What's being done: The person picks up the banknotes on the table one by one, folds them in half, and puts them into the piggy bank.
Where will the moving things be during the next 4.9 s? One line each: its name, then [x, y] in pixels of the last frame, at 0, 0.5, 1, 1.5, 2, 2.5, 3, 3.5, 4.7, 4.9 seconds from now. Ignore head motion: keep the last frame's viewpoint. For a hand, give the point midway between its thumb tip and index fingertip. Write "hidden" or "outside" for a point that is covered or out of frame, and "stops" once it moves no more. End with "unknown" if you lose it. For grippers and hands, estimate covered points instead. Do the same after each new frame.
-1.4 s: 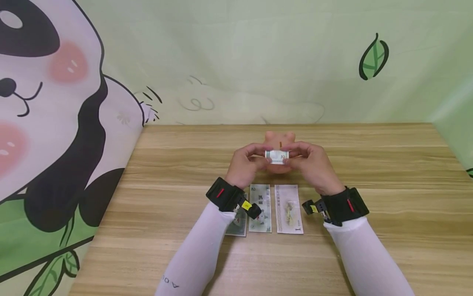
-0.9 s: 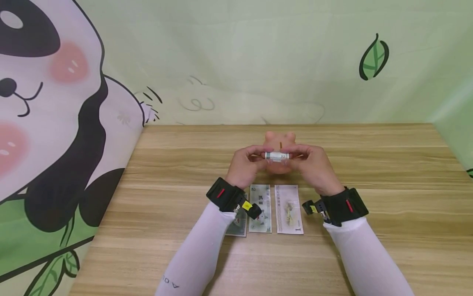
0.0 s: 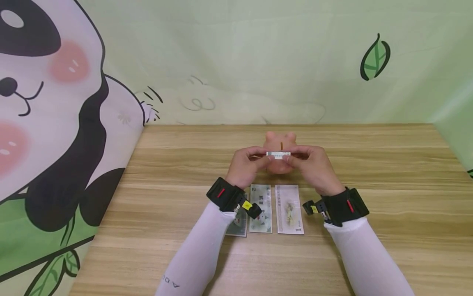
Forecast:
left hand: [266, 155] [269, 156] [271, 159] [273, 160] stops

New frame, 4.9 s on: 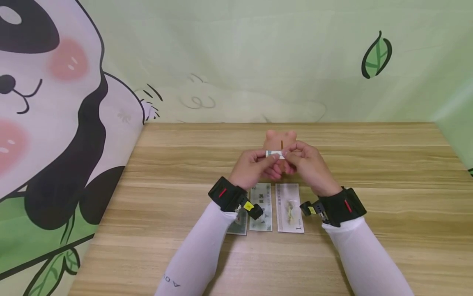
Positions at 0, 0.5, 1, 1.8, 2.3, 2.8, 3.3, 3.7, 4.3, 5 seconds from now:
folded white and green banknote: [276, 155] [276, 154] [278, 154] [284, 147] [302, 136] [300, 139] [300, 141] [296, 145] [291, 143] [287, 139]
left hand: [274, 160] [275, 160] [271, 157] [268, 155] [268, 151] [277, 157] [278, 159] [279, 158] [276, 163] [276, 164]
right hand: [278, 154] [277, 152] [277, 151] [287, 146] [300, 138] [298, 140] [297, 142] [294, 145] [289, 143] [283, 137]

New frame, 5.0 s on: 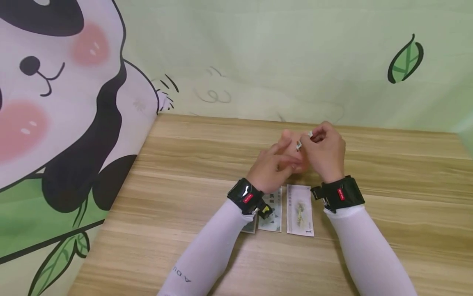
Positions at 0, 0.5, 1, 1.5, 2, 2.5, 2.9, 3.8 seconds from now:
right hand: [300, 137] [294, 136] [290, 136] [291, 136] [291, 141] [291, 145] stops

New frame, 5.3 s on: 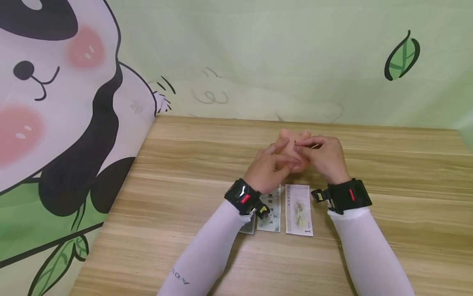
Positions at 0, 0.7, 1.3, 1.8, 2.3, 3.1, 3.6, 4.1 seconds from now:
gray-blue banknote: [250, 226] [250, 226] [250, 226] [250, 226] [252, 211] [251, 206] [260, 191] [288, 169]
left hand: [289, 165] [281, 154] [244, 169] [235, 176] [233, 175] [238, 187] [239, 176] [261, 157]
right hand: [290, 147] [289, 145] [262, 174] [251, 189] [248, 192] [250, 193] [258, 179] [281, 166]

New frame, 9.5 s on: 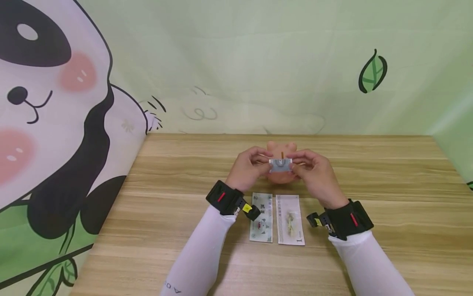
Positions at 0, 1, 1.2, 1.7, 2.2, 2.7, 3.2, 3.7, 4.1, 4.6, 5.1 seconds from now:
left hand: [266, 160] [268, 161] [268, 161] [269, 162] [270, 161] [269, 162] [268, 162] [271, 164] [273, 166] stops

